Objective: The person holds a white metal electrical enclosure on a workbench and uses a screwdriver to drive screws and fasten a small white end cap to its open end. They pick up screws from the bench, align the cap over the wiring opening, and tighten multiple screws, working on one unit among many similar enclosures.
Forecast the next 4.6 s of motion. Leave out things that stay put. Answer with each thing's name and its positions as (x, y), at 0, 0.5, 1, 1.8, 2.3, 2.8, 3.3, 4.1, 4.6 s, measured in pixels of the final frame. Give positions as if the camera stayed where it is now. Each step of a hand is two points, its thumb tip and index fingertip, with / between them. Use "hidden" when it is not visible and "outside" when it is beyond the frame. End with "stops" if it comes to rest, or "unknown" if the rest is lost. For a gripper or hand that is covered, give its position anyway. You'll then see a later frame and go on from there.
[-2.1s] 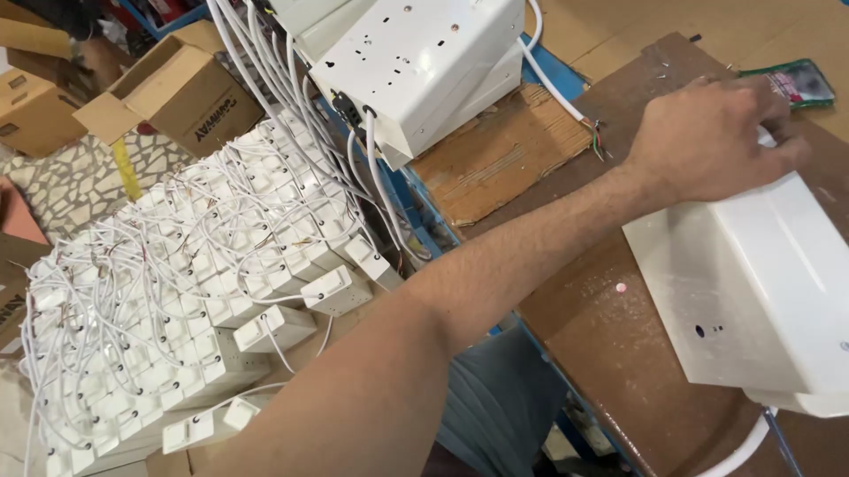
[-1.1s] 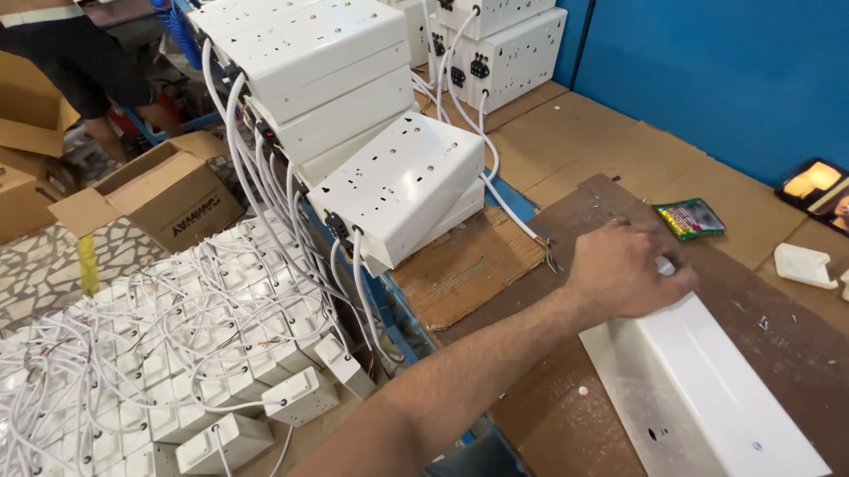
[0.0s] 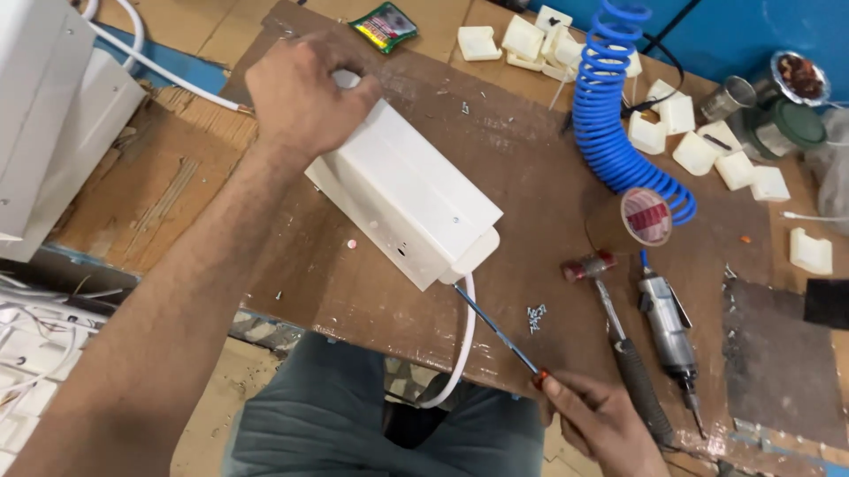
red-handled screwdriver: (528, 363) (577, 354) (579, 335) (574, 333) (574, 334) (571, 328) stops
right hand: (550, 387)/(546, 386) (597, 390)/(609, 371) (586, 369)/(609, 341) (609, 349)/(594, 383) (605, 355)/(586, 369) (609, 343)/(586, 376) (599, 368)/(595, 361) (588, 361)/(607, 338) (594, 362)/(602, 344)

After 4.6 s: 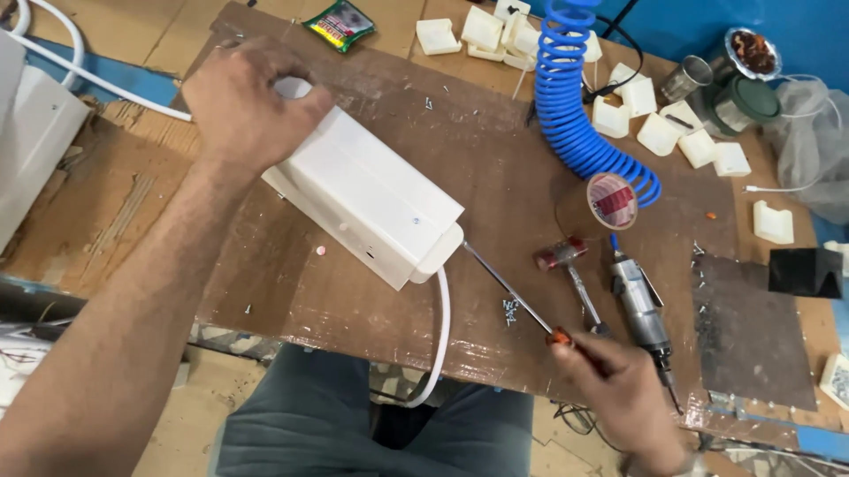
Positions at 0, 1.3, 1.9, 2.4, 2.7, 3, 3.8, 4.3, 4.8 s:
red-handled screwdriver: (540, 321) (550, 307) (542, 309) (542, 307) (544, 307) (541, 301) (500, 348) stops
right hand: (567, 346)/(574, 328) (553, 336)/(562, 321) (564, 344)/(587, 319) (566, 334)/(583, 313) (557, 340)/(558, 337) (561, 333)/(569, 316) (512, 373)/(529, 353) (520, 377)/(542, 356) (527, 380)/(529, 369)

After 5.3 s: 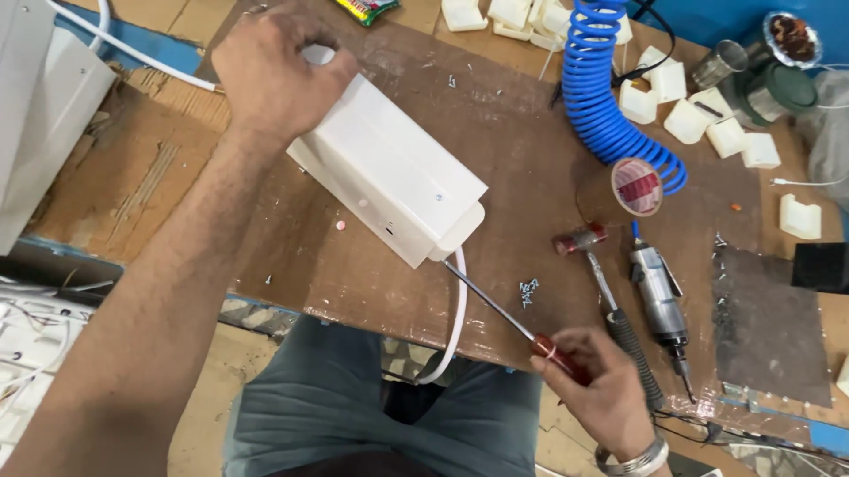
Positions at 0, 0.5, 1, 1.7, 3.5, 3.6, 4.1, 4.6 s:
white metal enclosure with cable and end cap: (386, 163) (392, 157) (387, 160) (370, 143) (373, 150) (372, 150) (387, 143) hidden
red-handled screwdriver: (520, 327) (523, 322) (515, 320) (560, 255) (563, 270) (563, 270) (563, 270) hidden
left hand: (337, 60)/(329, 45) (341, 56)/(334, 35) (344, 51)/(338, 36) (419, 311)/(410, 286) (409, 328)/(403, 314) (404, 327)/(399, 314) (492, 361)/(486, 330) outside
right hand: (536, 357)/(543, 345) (535, 356)/(552, 336) (525, 352)/(534, 340) (575, 295)/(591, 276) (480, 227)/(490, 223) (479, 229)/(493, 219) (422, 233)/(473, 165) unknown

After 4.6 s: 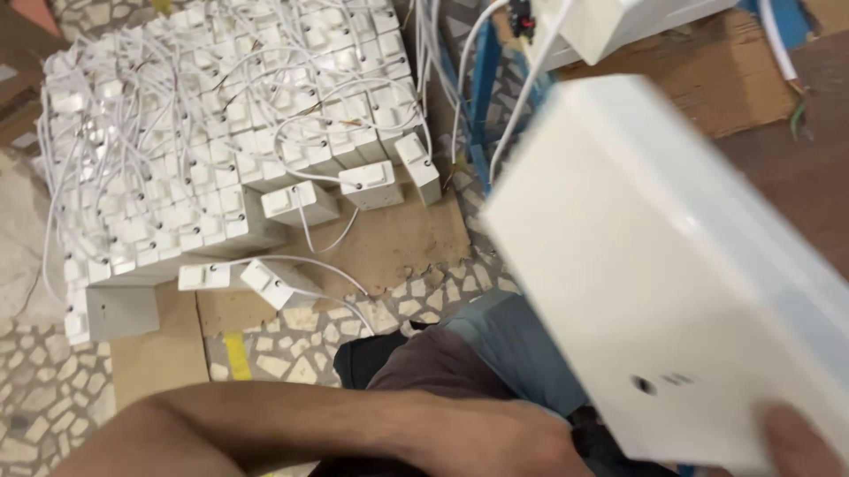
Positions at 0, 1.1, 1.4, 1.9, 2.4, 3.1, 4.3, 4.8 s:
white metal enclosure with cable and end cap: hidden (368, 237) (369, 261) (369, 261) (369, 261) (369, 261) hidden hidden
white metal enclosure with black terminal block: (610, 24) (610, 24) (610, 24) (610, 24) outside outside outside outside
left hand: outside/(570, 472) (329, 237)/(329, 246) (314, 236)/(314, 247) (351, 130)/(338, 120) (628, 67)/(627, 81) (772, 456)/(846, 423) outside (767, 437)/(776, 428)

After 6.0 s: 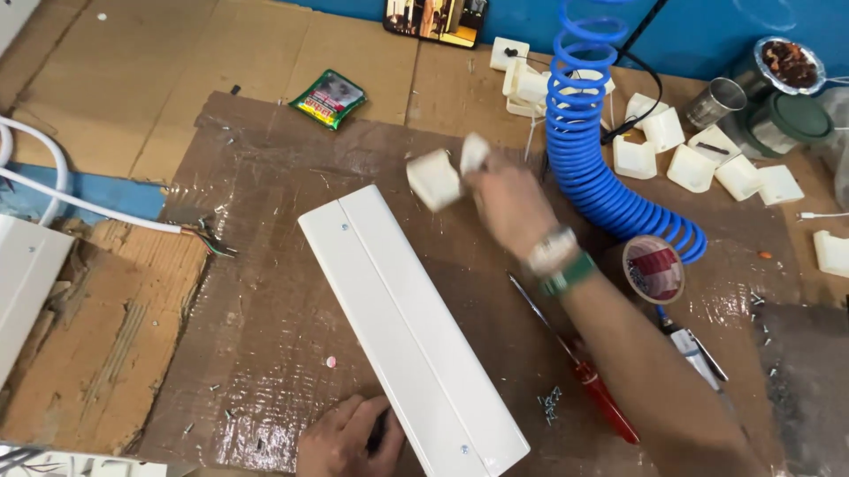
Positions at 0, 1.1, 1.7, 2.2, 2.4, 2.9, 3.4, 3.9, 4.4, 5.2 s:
white plastic end cap: hidden hidden hidden (640, 350) outside outside outside outside outside outside
white plastic end cap: (434, 179) (457, 264) stops
white plastic end cap: (474, 154) (543, 265) stops
white plastic end cap: hidden (506, 83) (489, 241) stops
white plastic end cap: hidden hidden (527, 255) (545, 276) stops
left hand: (397, 417)/(386, 398) (395, 410)/(388, 395) (394, 419)/(386, 413) (386, 456)/(382, 449) outside outside outside outside outside outside
right hand: (480, 188)/(468, 183) (499, 141)/(500, 107) (534, 280)/(525, 225) (639, 387)/(665, 329) outside (577, 473)/(581, 450) (562, 435)/(567, 426) outside (559, 440)/(566, 424) (550, 425)/(561, 407)

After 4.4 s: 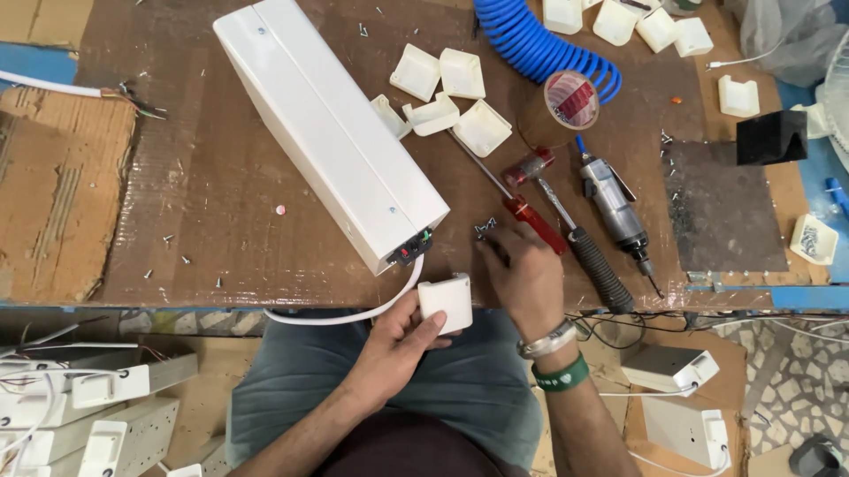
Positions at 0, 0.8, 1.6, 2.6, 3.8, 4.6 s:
white plastic end cap: (446, 303) (449, 306) (442, 298) (440, 302) (429, 288) (432, 310)
left hand: (439, 315)/(449, 296) (442, 316)/(453, 299) (434, 306)/(447, 289) (430, 311)/(440, 300) (425, 300)/(431, 300) (409, 315)/(424, 293)
right hand: (483, 245)/(489, 232) (479, 243)/(488, 228) (478, 240)/(491, 227) (466, 240)/(474, 230) (441, 322)/(441, 308) (454, 318)/(458, 291)

